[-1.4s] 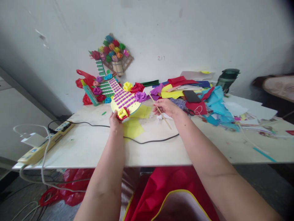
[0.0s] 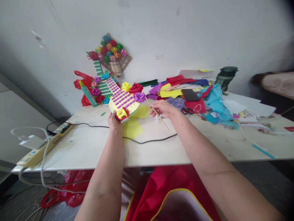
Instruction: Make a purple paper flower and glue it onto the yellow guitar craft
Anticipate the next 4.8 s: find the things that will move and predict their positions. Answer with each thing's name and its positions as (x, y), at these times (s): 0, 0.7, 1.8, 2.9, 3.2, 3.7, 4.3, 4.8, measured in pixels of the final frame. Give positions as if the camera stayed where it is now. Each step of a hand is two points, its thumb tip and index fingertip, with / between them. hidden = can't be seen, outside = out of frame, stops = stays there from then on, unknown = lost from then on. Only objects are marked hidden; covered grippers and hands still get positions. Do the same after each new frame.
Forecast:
thin wooden stick: (158, 114) (155, 114) (158, 114) (158, 113) (158, 112) (158, 110) (154, 109) (158, 104)
right hand: (149, 106)/(151, 108) (149, 106)/(150, 108) (150, 106)/(153, 107) (151, 105)/(152, 107) (151, 104)/(152, 106) (150, 104)/(152, 106) (150, 104)/(151, 107) (155, 102)/(156, 105)

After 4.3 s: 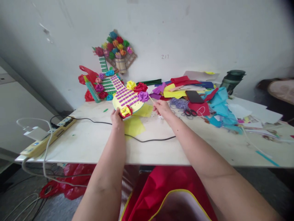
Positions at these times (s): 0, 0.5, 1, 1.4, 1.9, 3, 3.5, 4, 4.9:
yellow paper guitar craft with flowers: (126, 96) (126, 97) (131, 97) (132, 97) (134, 97) (138, 98) (138, 98) (137, 99) (131, 96)
thin wooden stick: (158, 108) (162, 103) (170, 102) (172, 100) (175, 101) (174, 98) (174, 100) stops
left hand: (120, 108)/(119, 106) (120, 107)/(119, 105) (123, 107)/(122, 103) (124, 106)/(123, 104) (125, 107)/(124, 104) (128, 107)/(127, 104) (128, 107)/(127, 104) (127, 107)/(127, 104) (122, 108)/(121, 106)
right hand: (153, 103)/(154, 106) (158, 101)/(160, 104) (163, 101)/(161, 100) (164, 100)/(162, 100) (164, 101)/(162, 101) (166, 101)/(163, 102) (165, 102)/(163, 103) (163, 103)/(162, 104) (166, 99)/(166, 100)

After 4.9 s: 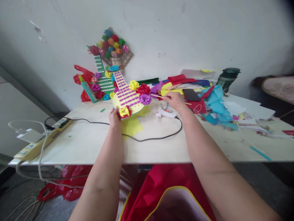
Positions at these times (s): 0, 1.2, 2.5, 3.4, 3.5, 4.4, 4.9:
yellow paper guitar craft with flowers: (127, 96) (122, 96) (119, 96) (120, 96) (120, 96) (122, 95) (122, 95)
thin wooden stick: (170, 99) (161, 104) (144, 117) stops
right hand: (163, 97)/(163, 99) (156, 98)/(157, 99) (142, 108)/(142, 110) stops

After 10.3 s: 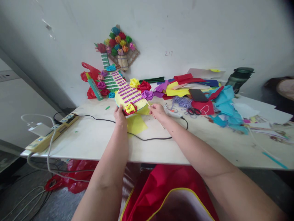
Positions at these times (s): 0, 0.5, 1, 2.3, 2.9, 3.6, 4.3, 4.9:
yellow paper guitar craft with flowers: (130, 95) (130, 94) (130, 95) (121, 94) (128, 92) (133, 93) (134, 94) (135, 95)
thin wooden stick: (155, 115) (154, 115) (155, 115) (154, 113) (155, 121) stops
left hand: (122, 104)/(122, 103) (123, 104)/(123, 103) (123, 105)/(123, 103) (117, 106)/(116, 105) (121, 104)/(120, 102) (125, 105)/(124, 103) stops
right hand: (149, 107)/(149, 110) (148, 107)/(148, 110) (148, 107)/(149, 108) (152, 107)/(152, 110) (149, 109)/(152, 104) (147, 104)/(150, 94) (148, 103)/(155, 91) (150, 102)/(155, 95)

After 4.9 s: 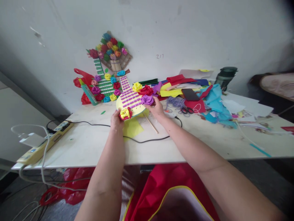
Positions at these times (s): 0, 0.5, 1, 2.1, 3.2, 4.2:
right hand: (144, 105)/(149, 97) (145, 104)/(149, 102) (145, 103)/(150, 103) (143, 108)/(150, 96) (148, 101)/(151, 98) (150, 102)/(150, 103)

